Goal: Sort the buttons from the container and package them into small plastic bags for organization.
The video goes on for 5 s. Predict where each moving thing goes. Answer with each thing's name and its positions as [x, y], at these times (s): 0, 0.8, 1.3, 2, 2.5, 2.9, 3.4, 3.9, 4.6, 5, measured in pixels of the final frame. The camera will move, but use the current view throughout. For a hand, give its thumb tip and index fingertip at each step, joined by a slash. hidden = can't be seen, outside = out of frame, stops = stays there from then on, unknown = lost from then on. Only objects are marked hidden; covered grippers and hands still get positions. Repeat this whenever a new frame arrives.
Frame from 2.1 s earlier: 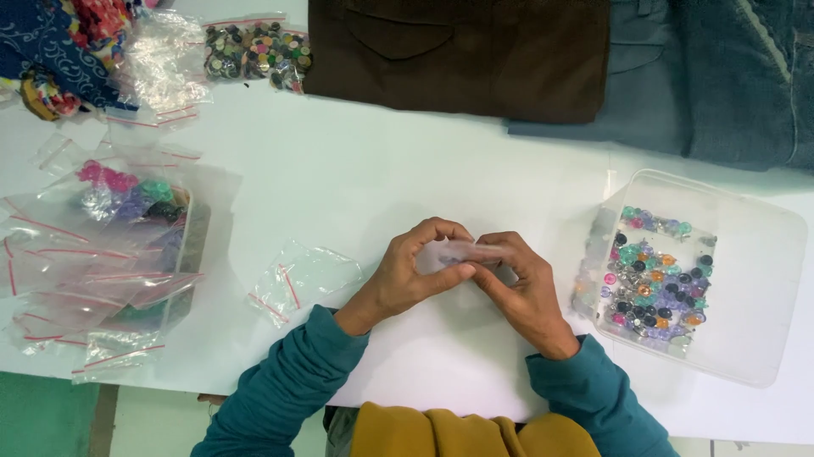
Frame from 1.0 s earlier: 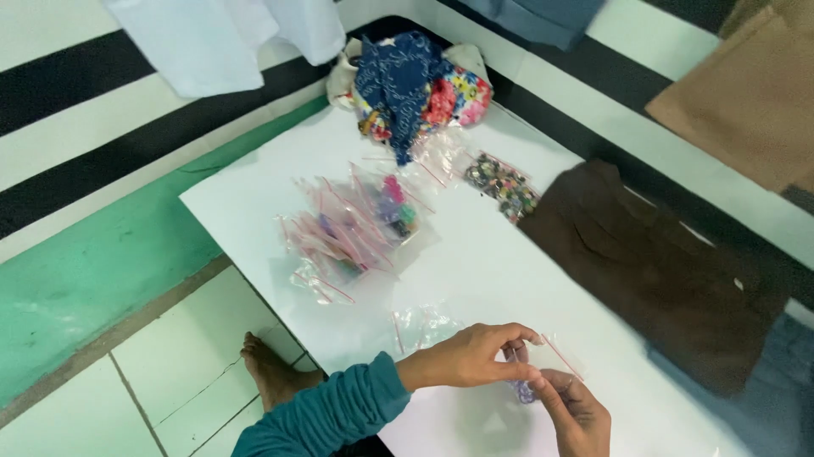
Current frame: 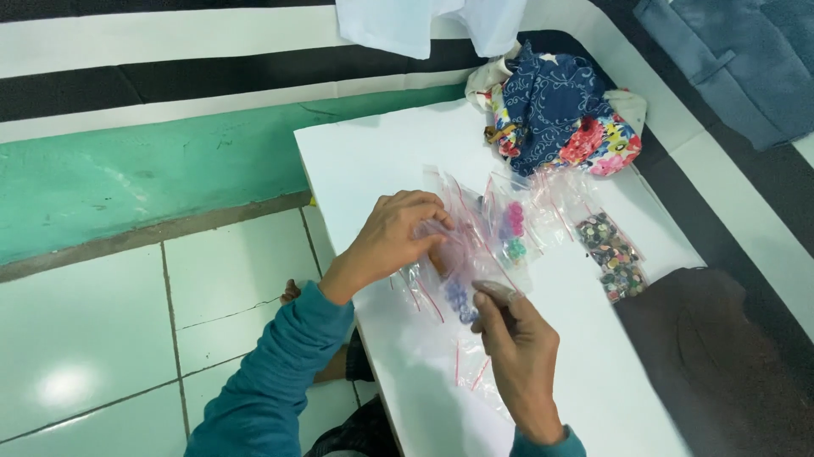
small zip bag of purple buttons: [473, 287] [440, 266] [445, 278] stops
left hand: [445, 241]/[447, 231] [424, 233]/[458, 209] [609, 356]/[591, 332] outside outside outside outside outside outside outside
right hand: [482, 300]/[475, 287] [468, 322]/[470, 281] outside outside outside outside outside outside outside outside

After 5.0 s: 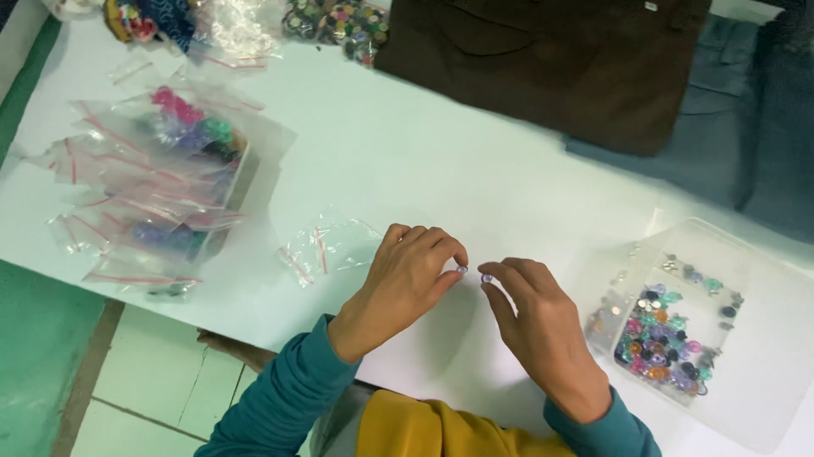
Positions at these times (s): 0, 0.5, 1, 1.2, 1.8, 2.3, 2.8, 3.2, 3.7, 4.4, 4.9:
translucent purple button: [462, 270] [444, 257] [428, 245] stops
translucent purple button: [486, 278] [462, 263] [440, 249] stops
translucent purple button: hidden hidden hidden hidden hidden hidden [464, 289] [426, 276] stops
translucent purple button: hidden hidden hidden hidden hidden hidden [504, 298] [441, 274] stops
left hand: [458, 270]/[460, 263] [470, 252]/[473, 234] [668, 340]/[683, 345] [653, 326]/[659, 328] [667, 324]/[671, 325] [673, 322]/[673, 332] [457, 293]/[454, 287] [427, 284]/[424, 270] [547, 306]/[549, 293] [659, 288]/[664, 290] [685, 284]/[691, 284]
right hand: [489, 286]/[483, 267] [541, 288]/[535, 267] [749, 369]/[739, 343] [700, 354]/[692, 333] [692, 357]/[683, 338] [716, 351]/[709, 331] [499, 304]/[498, 291] [444, 281]/[438, 269] [570, 335]/[570, 320] [677, 337]/[677, 329] [670, 334]/[678, 332]

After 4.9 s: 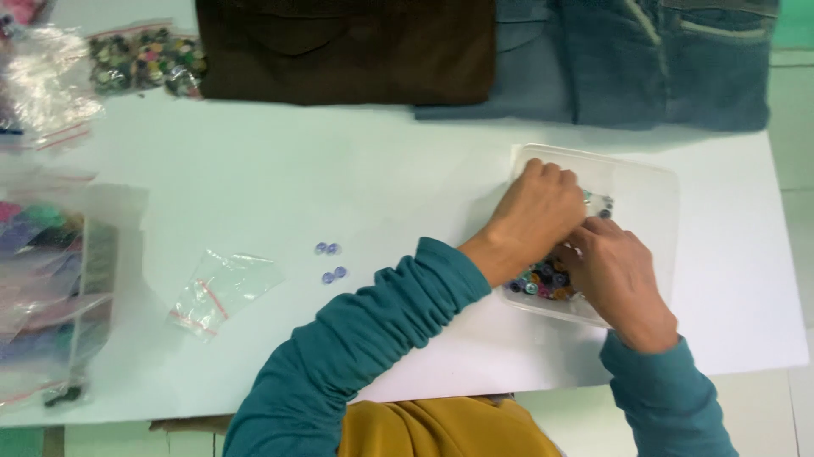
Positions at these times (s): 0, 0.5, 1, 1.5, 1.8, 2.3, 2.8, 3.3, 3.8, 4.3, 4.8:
translucent purple button: hidden [362, 208] [321, 225] [314, 230] stops
translucent purple button: hidden [471, 235] [335, 229] [327, 232] stops
translucent purple button: hidden hidden hidden hidden hidden hidden hidden [484, 285] [305, 323] hidden hidden
translucent purple button: hidden hidden hidden hidden hidden hidden [606, 256] [534, 259] [316, 316] hidden hidden
left hand: [555, 204]/[558, 203] [352, 209]/[342, 212] [316, 226]/[309, 221] [450, 239]/[450, 227] [522, 235]/[537, 257] [522, 262]/[527, 262] [540, 284]/[549, 290] [487, 291]/[469, 278] [314, 319]/[300, 318] [359, 299]/[347, 292] [515, 249]/[522, 250]
right hand: [561, 252]/[567, 248] [464, 243]/[459, 241] [331, 231]/[325, 222] [512, 266]/[505, 254] [600, 255]/[585, 245] [560, 283]/[554, 271] [616, 269]/[616, 261] [543, 264]/[551, 250] [332, 320]/[333, 308] [427, 311]/[423, 299] [539, 276]/[537, 267]

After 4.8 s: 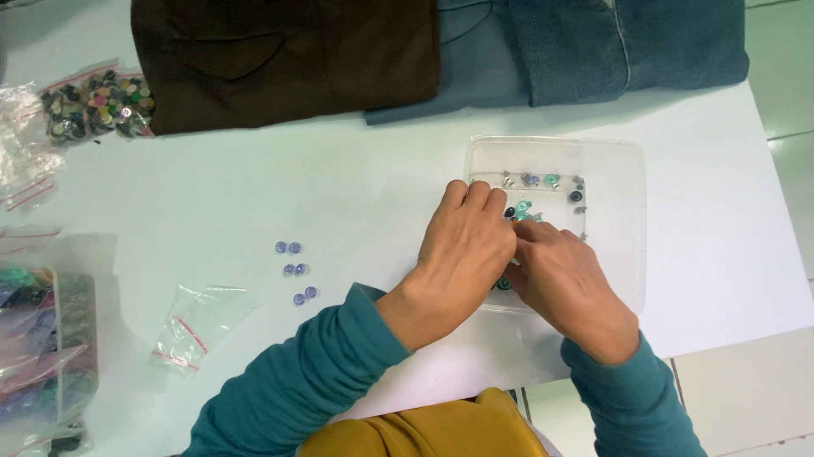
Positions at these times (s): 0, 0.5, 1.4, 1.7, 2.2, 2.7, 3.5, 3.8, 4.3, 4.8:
small clear zip bag with red seal: [211, 315] [211, 315] [211, 315] [211, 315] [211, 315] [211, 315] [211, 315] [195, 328] [249, 249] [238, 233]
translucent purple button: hidden hidden hidden [313, 224] [276, 233] stops
translucent purple button: hidden hidden hidden [368, 247] [293, 230] stops
left hand: [477, 243]/[482, 243] [481, 231]/[483, 227] [469, 230]/[471, 261] [307, 233]/[308, 225] [270, 240]/[271, 231] [206, 298]/[207, 289] [159, 395]/[164, 386] [147, 382]/[124, 359] [191, 305]/[186, 240] [208, 259]/[196, 263]
right hand: [511, 266]/[509, 257] [512, 270]/[508, 263] [524, 242]/[511, 228] [351, 266]/[342, 251] [291, 238]/[283, 227] [325, 287]/[314, 278] [244, 323]/[242, 316] [207, 339]/[204, 334] [210, 290]/[224, 278] [250, 237]/[248, 227]

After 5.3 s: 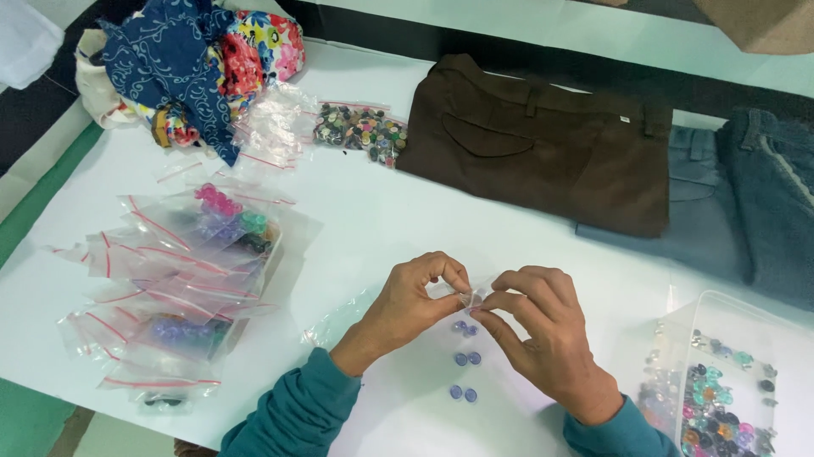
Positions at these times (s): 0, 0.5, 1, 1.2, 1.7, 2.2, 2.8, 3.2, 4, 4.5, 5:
small clear zip bag with red seal: [473, 296] [450, 299] [436, 275] [435, 277] [440, 283] [436, 276] [440, 282] [442, 283] [440, 283] [450, 289] [440, 278]
translucent purple button: [459, 328] [459, 328] [459, 328] [459, 328] [459, 328] [459, 328] [459, 328] [459, 328] [490, 290] hidden hidden
translucent purple button: [471, 331] [471, 331] [471, 331] [471, 331] [471, 331] [471, 331] [471, 331] [471, 331] [500, 292] hidden hidden
translucent purple button: [460, 303] [460, 303] [460, 303] [460, 303] [460, 303] [460, 303] [485, 273] hidden hidden hidden hidden
translucent purple button: [471, 308] [471, 308] [471, 308] [471, 308] [471, 308] [471, 308] [494, 276] hidden hidden hidden hidden
left hand: [473, 299]/[468, 295] [472, 335]/[486, 278] [456, 306]/[457, 249] [458, 307]/[460, 253] [467, 316]/[471, 260] [462, 306]/[462, 254] [468, 313]/[468, 261] [470, 314]/[473, 263] [466, 315]/[469, 263] [473, 321]/[481, 269] [461, 303]/[465, 259]
right hand: [474, 309]/[487, 305] [477, 323]/[477, 324] [483, 295]/[478, 276] [474, 292]/[470, 278] [474, 288]/[471, 267] [477, 293]/[472, 279] [489, 281]/[484, 267] [491, 286]/[487, 267] [492, 301]/[486, 287] [500, 303]/[490, 293] [468, 366]/[455, 360]

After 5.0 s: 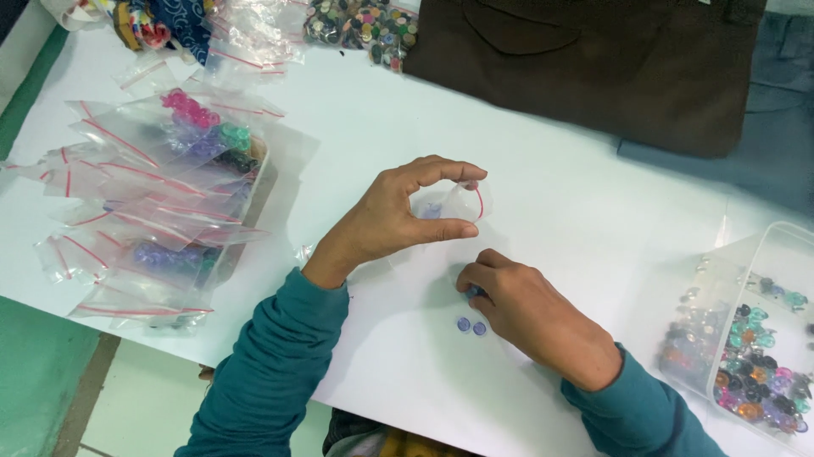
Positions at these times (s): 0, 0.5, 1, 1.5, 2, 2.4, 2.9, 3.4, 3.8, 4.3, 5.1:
small clear zip bag with red seal: [452, 204] [472, 235] [457, 190] [473, 221] [469, 219] [474, 220] [501, 195] [520, 200] [525, 200] [508, 194] [510, 205]
translucent purple button: [471, 293] [496, 238] hidden hidden hidden hidden hidden hidden hidden hidden hidden
translucent purple button: [482, 293] [515, 241] hidden hidden hidden hidden hidden hidden hidden hidden hidden
translucent purple button: [463, 325] [463, 325] [463, 325] [512, 289] hidden hidden hidden hidden hidden hidden hidden
translucent purple button: [480, 328] [480, 328] [480, 328] [522, 289] hidden hidden hidden hidden hidden hidden hidden
left hand: [474, 232]/[482, 180] [495, 273]/[512, 212] [467, 217]/[474, 164] [484, 249]/[501, 196] [462, 184]/[502, 160] [447, 167]/[506, 169] [498, 227]/[499, 187] [500, 233]/[493, 216] [499, 217]/[495, 210] [490, 212]/[485, 210] [497, 214]/[492, 207]
right hand: [479, 300]/[466, 294] [514, 251]/[498, 225] [471, 333]/[459, 302] [512, 298]/[497, 292] [527, 217]/[539, 177] [474, 230]/[474, 229] [496, 211]/[496, 208] [501, 207]/[503, 204] [509, 201]/[505, 202] [516, 203]/[513, 208] [508, 205]/[508, 203]

